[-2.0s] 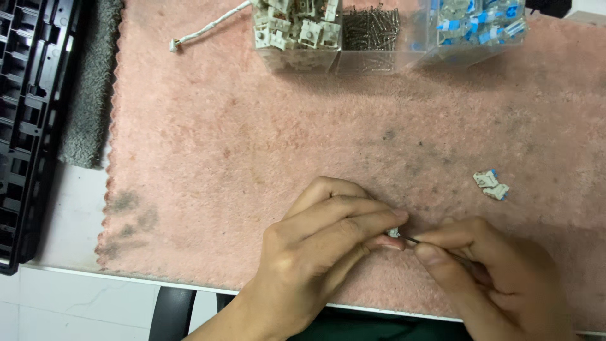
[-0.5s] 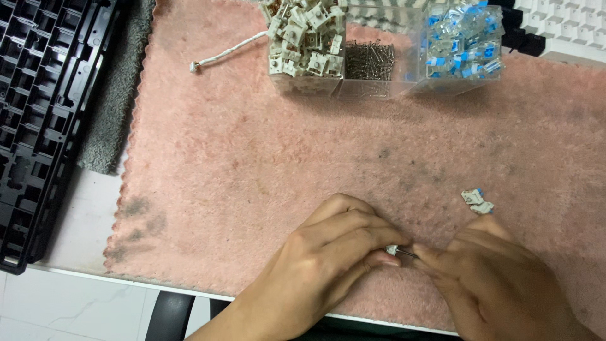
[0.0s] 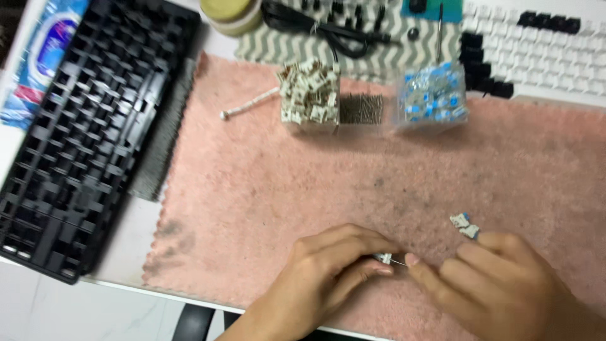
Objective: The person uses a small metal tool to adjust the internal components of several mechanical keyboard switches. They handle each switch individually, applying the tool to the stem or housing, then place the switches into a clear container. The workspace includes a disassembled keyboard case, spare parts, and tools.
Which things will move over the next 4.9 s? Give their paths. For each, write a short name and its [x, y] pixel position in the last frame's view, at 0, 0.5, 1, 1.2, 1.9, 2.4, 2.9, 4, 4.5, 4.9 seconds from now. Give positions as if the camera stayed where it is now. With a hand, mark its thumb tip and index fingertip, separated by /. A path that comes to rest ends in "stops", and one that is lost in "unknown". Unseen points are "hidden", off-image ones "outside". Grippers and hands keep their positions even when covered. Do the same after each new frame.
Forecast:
thin metal tool: [401, 263] [433, 197] [452, 47] [431, 47] hidden hidden [461, 193] [602, 128] [518, 213] [447, 286]
white keyboard switch with blue stem: [383, 258] [396, 213] [365, 77] [332, 84] [217, 108] [264, 132] [420, 199] hidden hidden hidden
white keyboard switch with blue stem: [460, 221] [460, 221] [460, 221] [460, 221] [460, 221] [460, 221] hidden [458, 220] [431, 236] [409, 262]
left hand: [388, 270]/[399, 249] [404, 226]/[411, 200] [369, 95]/[368, 62] [351, 104]/[350, 77] [217, 116]/[215, 86] [265, 150]/[265, 119] [405, 203]/[424, 178] [474, 237]/[478, 211] [448, 259]/[447, 225] [414, 279]/[416, 234]
right hand: [430, 272]/[414, 263] [409, 212]/[396, 198] [399, 70]/[394, 64] [393, 70]/[387, 65] [308, 84]/[291, 58] [355, 126]/[334, 89] [418, 209]/[406, 191] [587, 148]/[580, 109] [502, 272]/[481, 238] [459, 300]/[445, 271]

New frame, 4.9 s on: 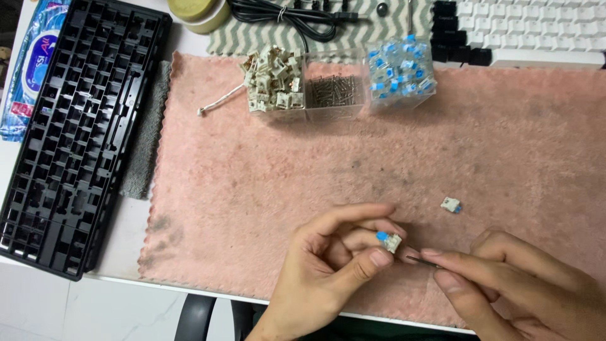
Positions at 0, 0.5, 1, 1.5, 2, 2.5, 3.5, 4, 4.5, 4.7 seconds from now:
thin metal tool: [426, 261] [418, 267] [416, 267] [421, 271] [438, 249] [439, 263] [391, 261] [392, 267] [434, 263] [418, 225]
white keyboard switch with blue stem: [389, 241] [391, 258] [389, 260] [388, 266] [379, 250] [380, 254] [368, 257] [362, 263] [357, 261] [346, 241]
left hand: [388, 257]/[392, 212] [389, 272]/[395, 247] [391, 262]/[397, 252] [383, 264]/[397, 257] [377, 260]/[384, 245] [390, 274]/[385, 228] [370, 272]/[367, 221] [363, 275]/[363, 222] [361, 273]/[362, 223] [354, 257]/[346, 206]
right hand: [440, 275]/[423, 247] [430, 275]/[416, 255] [430, 277]/[413, 259] [436, 274]/[414, 277] [450, 255]/[430, 258] [427, 272]/[410, 248] [408, 269]/[391, 260] [404, 274]/[392, 266] [400, 257]/[392, 283] [432, 229]/[414, 255]

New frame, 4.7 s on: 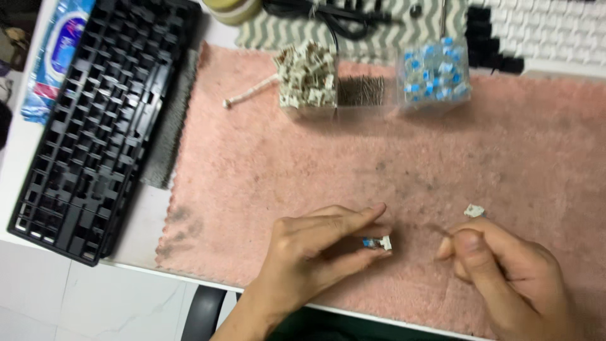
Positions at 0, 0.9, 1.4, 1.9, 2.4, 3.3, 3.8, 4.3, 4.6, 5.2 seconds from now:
thin metal tool: [443, 232] [459, 26] [368, 17] hidden hidden outside outside [558, 183] [531, 188] [458, 202]
white keyboard switch with blue stem: [377, 243] [333, 75] [206, 84] [230, 86] [243, 94] hidden hidden hidden hidden hidden
white keyboard switch with blue stem: [474, 211] [474, 211] [474, 211] [474, 211] [474, 211] [474, 211] [474, 211] [474, 211] [479, 215] [381, 196]
left hand: [386, 261]/[383, 209] [353, 88]/[333, 27] [214, 86]/[204, 63] [237, 91]/[232, 73] [252, 101]/[245, 76] [454, 17]/[451, 26] [389, 36]/[435, 55] [469, 10]/[555, 1] [449, 165]/[480, 141] [378, 215]/[387, 181]
right hand: [460, 236]/[437, 262] [402, 54]/[405, 50] [333, 43]/[329, 28] [338, 90]/[321, 84] [365, 90]/[342, 80] [591, 175]/[582, 160] [582, 186]/[574, 164] [543, 206]/[527, 178] [469, 228]/[470, 203] [438, 223]/[420, 189]

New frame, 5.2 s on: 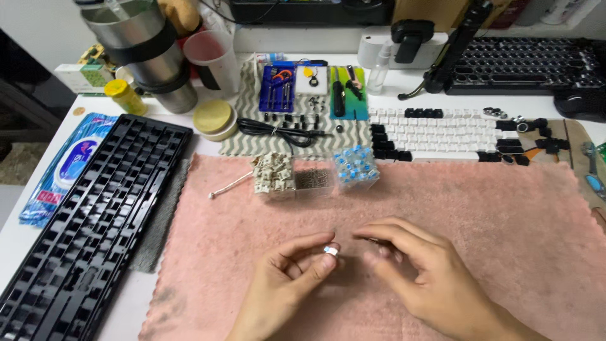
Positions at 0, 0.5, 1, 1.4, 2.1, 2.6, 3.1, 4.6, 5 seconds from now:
thin metal tool: [377, 242] [361, 278] [360, 279] [365, 278] [372, 286] [386, 276] [386, 287] [388, 303] [381, 304]
white keyboard switch with blue stem: [331, 250] [329, 272] [336, 278] [343, 274] [350, 283] [340, 276] [342, 282] [339, 299] [335, 301]
left hand: [332, 266]/[335, 240] [336, 287]/[334, 267] [342, 290]/[343, 272] [347, 288]/[350, 271] [355, 299]/[357, 278] [344, 288]/[346, 270] [350, 301]/[347, 269] [341, 308]/[352, 300] [339, 309]/[350, 302]
right hand: [367, 260]/[352, 237] [373, 285]/[363, 264] [370, 283]/[361, 269] [373, 282]/[369, 270] [379, 294]/[370, 284] [396, 274]/[386, 289] [376, 291]/[373, 282] [377, 312]/[371, 306] [376, 311]/[368, 309]

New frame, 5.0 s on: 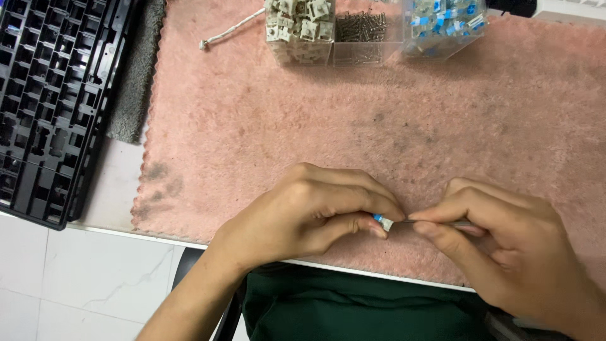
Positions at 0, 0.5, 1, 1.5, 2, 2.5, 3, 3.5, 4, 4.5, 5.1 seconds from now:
thin metal tool: [431, 222] [405, 219] [404, 219] [413, 203] [406, 220] [412, 214] [433, 168] [459, 75] outside outside outside
white keyboard switch with blue stem: [383, 222] [379, 216] [380, 216] [386, 202] [385, 216] [386, 210] [381, 177] [395, 120] outside outside hidden
left hand: [384, 231]/[401, 223] [381, 224]/[397, 216] [382, 225]/[398, 216] [387, 214]/[405, 202] [386, 230]/[404, 220] [386, 227]/[401, 213] [385, 196]/[400, 168] [403, 135]/[418, 79] outside outside outside
right hand: [423, 229]/[412, 224] [426, 223]/[412, 223] [418, 219]/[410, 219] [421, 203]/[407, 220] [413, 226]/[417, 222] [420, 215]/[412, 246] [444, 183]/[417, 206] [413, 123]/[399, 106] outside outside outside

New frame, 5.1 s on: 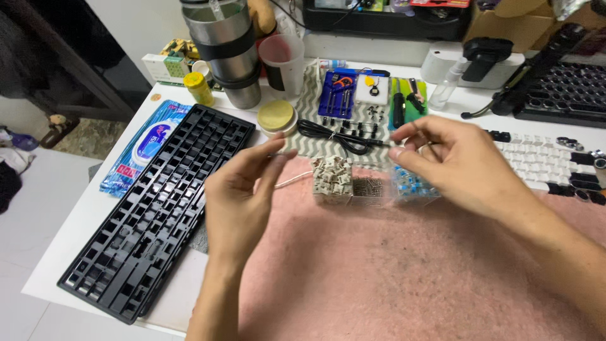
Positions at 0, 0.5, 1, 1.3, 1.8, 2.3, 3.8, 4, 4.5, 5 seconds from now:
thin metal tool: [428, 144] hidden hidden hidden [455, 257] [450, 195] hidden hidden hidden hidden
white keyboard switch with blue stem: hidden hidden [287, 179] [325, 199] hidden hidden hidden hidden hidden hidden
left hand: [287, 160]/[286, 141] [255, 169]/[264, 154] [295, 185]/[288, 157] [332, 207]/[324, 187] [420, 241]/[434, 228] [381, 232]/[394, 225] [357, 207]/[356, 126] [362, 203]/[357, 130] [358, 199]/[356, 136] [363, 193]/[360, 132]
right hand: [393, 157]/[392, 144] [345, 172]/[335, 156] [352, 185]/[330, 168] [377, 203]/[369, 186] [421, 267]/[420, 259] [440, 191]/[430, 180] [420, 224]/[407, 151] [415, 215]/[402, 151] [418, 211]/[407, 151] [426, 215]/[411, 151]

